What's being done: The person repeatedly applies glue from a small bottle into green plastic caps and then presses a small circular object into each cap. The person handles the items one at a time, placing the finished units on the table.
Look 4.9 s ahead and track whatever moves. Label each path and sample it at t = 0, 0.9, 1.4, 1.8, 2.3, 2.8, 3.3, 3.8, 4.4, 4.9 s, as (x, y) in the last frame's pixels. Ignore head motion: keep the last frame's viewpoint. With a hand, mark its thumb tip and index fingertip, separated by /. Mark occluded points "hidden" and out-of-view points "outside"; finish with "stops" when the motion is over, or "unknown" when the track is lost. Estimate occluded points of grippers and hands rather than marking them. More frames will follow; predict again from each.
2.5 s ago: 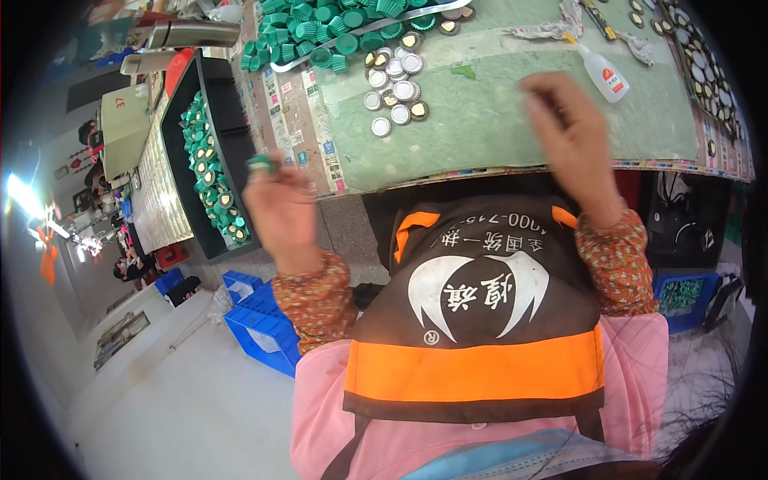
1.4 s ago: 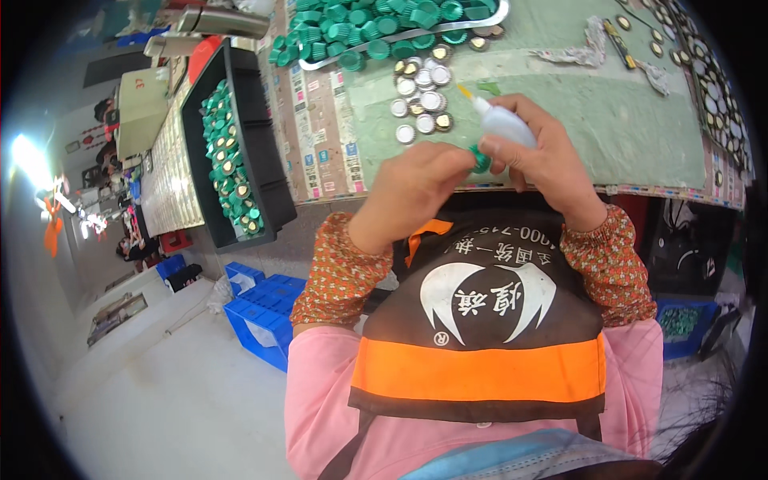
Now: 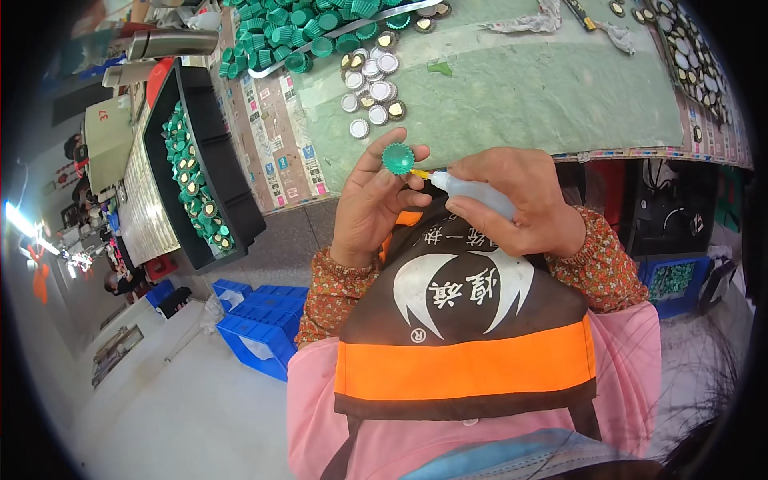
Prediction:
small glue bottle with yellow nozzle: (475, 194) (473, 190) (557, 103) (573, 89) (581, 82) (584, 82) (578, 62) (585, 60) stops
green fluted plastic cap: (397, 158) (408, 167) (398, 167) (390, 166) (383, 162) (376, 161) (347, 144) (343, 144) (361, 155) (376, 152)
brown disc with gold center: hidden hidden hidden hidden hidden hidden hidden hidden (450, 109) (478, 109)
left hand: (387, 167)/(398, 131) (391, 174)/(415, 150) (381, 169)/(403, 155) (392, 175)/(387, 149) (393, 174)/(379, 145) (390, 174)/(368, 147) (349, 158)/(339, 121) (333, 157)/(338, 120) (347, 168)/(354, 134) (364, 163)/(375, 132)
right hand: (458, 205)/(461, 178) (456, 200)/(461, 172) (540, 103)/(549, 84) (562, 85)/(566, 71) (570, 78)/(576, 63) (574, 77)/(578, 64) (568, 55)/(579, 51) (434, 74)/(414, 58) (457, 109)/(446, 90) (506, 109)/(484, 92)

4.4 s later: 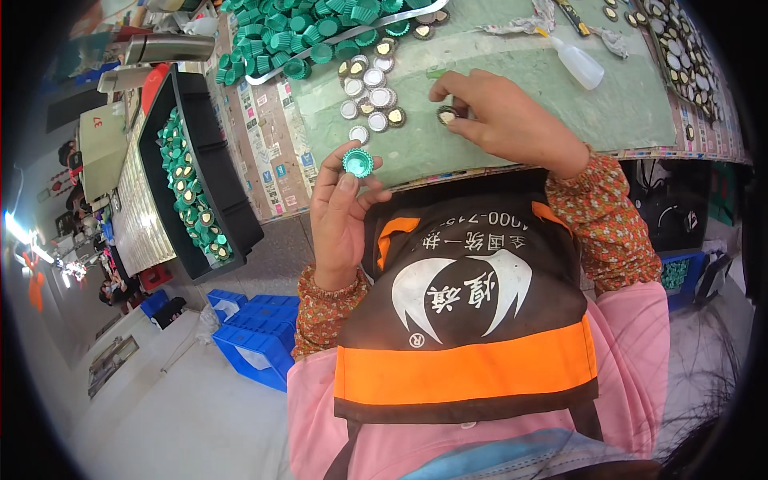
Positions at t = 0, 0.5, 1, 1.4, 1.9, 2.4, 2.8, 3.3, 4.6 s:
green fluted plastic cap: (358, 163) (376, 159) (386, 162) (391, 163) (402, 165) (412, 175) (415, 178) (417, 177) (276, 181)
brown disc with gold center: (448, 115) (474, 115) (478, 117) (484, 115) (450, 144) (422, 175) (420, 179) (421, 180) (278, 184)
left hand: (346, 175)/(352, 142) (363, 170)/(372, 139) (372, 171)/(385, 144) (374, 171)/(391, 145) (382, 172)/(406, 148) (401, 178)/(417, 154) (406, 181)/(420, 156) (414, 182)/(418, 163) (268, 184)/(269, 167)
right hand: (454, 116)/(443, 97) (502, 114)/(480, 98) (484, 116)/(503, 108) (497, 124)/(497, 101) (466, 160)/(465, 134) (438, 193)/(435, 168) (440, 195)/(429, 165) (435, 190)/(436, 170) (489, 107)/(485, 109)

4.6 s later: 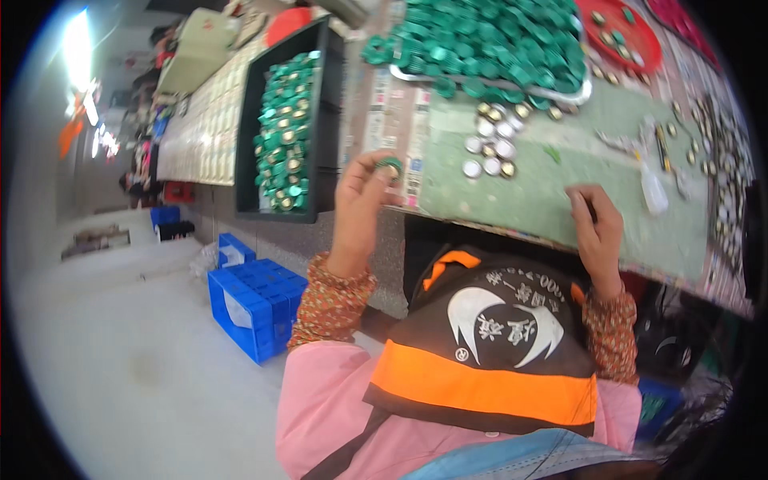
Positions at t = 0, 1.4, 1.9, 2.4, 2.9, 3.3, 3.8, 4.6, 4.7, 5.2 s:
small glue bottle with yellow nozzle: (653, 190) (653, 190) (653, 190) (653, 190) (653, 190) (652, 186) (655, 187) (519, 202) (522, 203) (537, 198)
green fluted plastic cap: (389, 168) (264, 110) hidden hidden hidden hidden hidden hidden hidden hidden
brown disc with gold center: (389, 172) (264, 110) hidden hidden hidden hidden hidden hidden hidden hidden
green fluted plastic cap: hidden hidden hidden (478, 43) (454, 92) (432, 115) (455, 168) (500, 216) stops
left hand: (382, 167)/(387, 153) (258, 121)/(265, 100) (459, 48)/(461, 18) (488, 53)/(485, 35) (466, 97)/(462, 78) (452, 120)/(444, 99) (441, 155)/(462, 148) (492, 188)/(513, 195) (495, 198)/(509, 202) (492, 215)/(512, 206)
right hand: (578, 195)/(574, 195) (585, 202)/(581, 197) (582, 200)/(579, 195) (576, 199)/(575, 194) (575, 173)/(575, 166) (648, 189)/(663, 166) (646, 186)/(661, 163) (513, 211)/(517, 182) (517, 212)/(519, 182) (524, 210)/(529, 181)

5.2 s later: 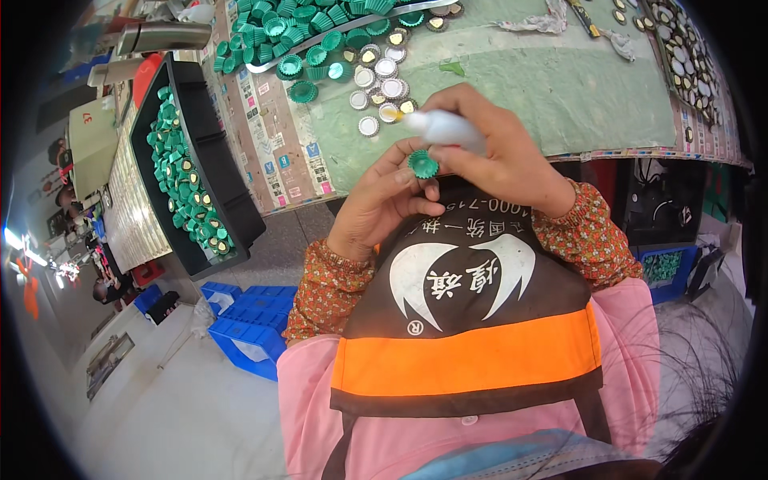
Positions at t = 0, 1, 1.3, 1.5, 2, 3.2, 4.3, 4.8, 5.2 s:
small glue bottle with yellow nozzle: (449, 130) (469, 189) (467, 191) (467, 190) (503, 139) (540, 94) (586, 71) stops
green fluted plastic cap: (422, 163) (409, 158) (411, 160) (411, 160) (394, 159) (380, 153) (373, 140) (371, 137) (384, 138)
brown disc with gold center: (436, 23) (436, 23) (436, 23) (436, 23) (436, 23) (436, 23) (443, 33) (481, 59) (469, 74)
left hand: (408, 168)/(431, 144) (402, 172)/(410, 134) (406, 174)/(412, 136) (408, 172)/(414, 144) (395, 168)/(390, 147) (392, 167)/(373, 136) (373, 155)/(370, 121) (370, 151)/(375, 114) (371, 152)/(381, 115)
right hand: (440, 148)/(431, 114) (453, 198)/(461, 175) (451, 199)/(459, 176) (451, 199)/(455, 172) (488, 143)/(493, 122) (529, 95)/(533, 79) (462, 39)/(444, 31) (495, 65)/(496, 48) (479, 87)/(482, 67)

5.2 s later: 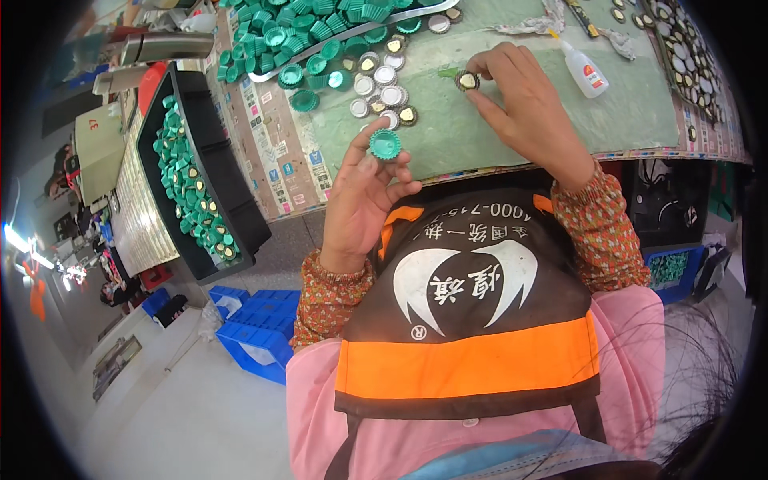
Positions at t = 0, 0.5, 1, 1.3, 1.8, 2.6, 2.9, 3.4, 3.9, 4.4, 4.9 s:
small glue bottle with yellow nozzle: (584, 72) (584, 72) (584, 72) (584, 72) (584, 72) (584, 72) (584, 72) (584, 72) (581, 69) (538, 84) (424, 111)
green fluted plastic cap: (385, 145) (401, 159) (408, 166) (410, 167) (413, 167) (416, 172) (407, 174) (244, 172) hidden hidden hidden
brown disc with gold center: (467, 80) (416, 155) (416, 165) (417, 166) (419, 169) (418, 178) (409, 175) (243, 175) hidden hidden hidden
green fluted plastic cap: (290, 76) (290, 76) (290, 76) (290, 76) (290, 76) (290, 76) (290, 76) (290, 76) (290, 76) (290, 76) (358, 119)
left hand: (371, 160)/(382, 123) (384, 164)/(409, 136) (391, 163)/(417, 143) (393, 165)/(417, 144) (401, 170)/(420, 144) (414, 174)/(416, 158) (401, 172)/(408, 158) (240, 181)/(238, 162) (269, 129)/(259, 115) (294, 104)/(285, 96) (355, 118)/(350, 102)
right hand: (479, 93)/(480, 72) (432, 170)/(421, 140) (428, 180)/(423, 156) (432, 178)/(427, 158) (434, 180)/(425, 158) (429, 179)/(436, 171) (431, 157)/(433, 166) (504, 99)/(503, 92) (581, 78)/(586, 49) (526, 95)/(529, 72) (407, 132)/(411, 103)

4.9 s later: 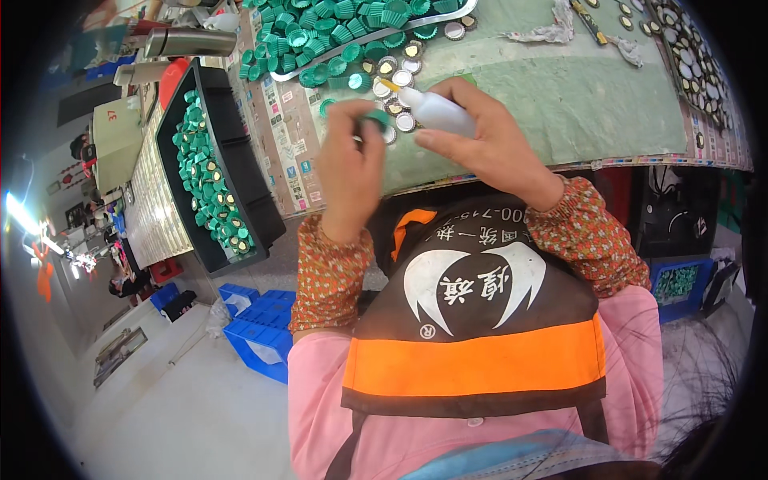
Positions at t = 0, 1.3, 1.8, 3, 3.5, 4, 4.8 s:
small glue bottle with yellow nozzle: (439, 114) (484, 188) (478, 191) (474, 184) (473, 187) (493, 171) (577, 89)
green fluted plastic cap: (376, 120) (409, 153) (421, 159) (418, 167) (413, 170) (411, 167) (401, 159)
left hand: (372, 120)/(368, 104) (395, 163)/(412, 130) (407, 166)/(423, 136) (407, 172)/(413, 162) (416, 182)/(406, 158) (416, 183)/(397, 156) (405, 173)/(392, 143)
right hand: (423, 133)/(427, 107) (468, 199)/(471, 167) (460, 199)/(468, 176) (457, 193)/(466, 168) (458, 194)/(465, 169) (475, 182)/(484, 159) (566, 86)/(570, 73)

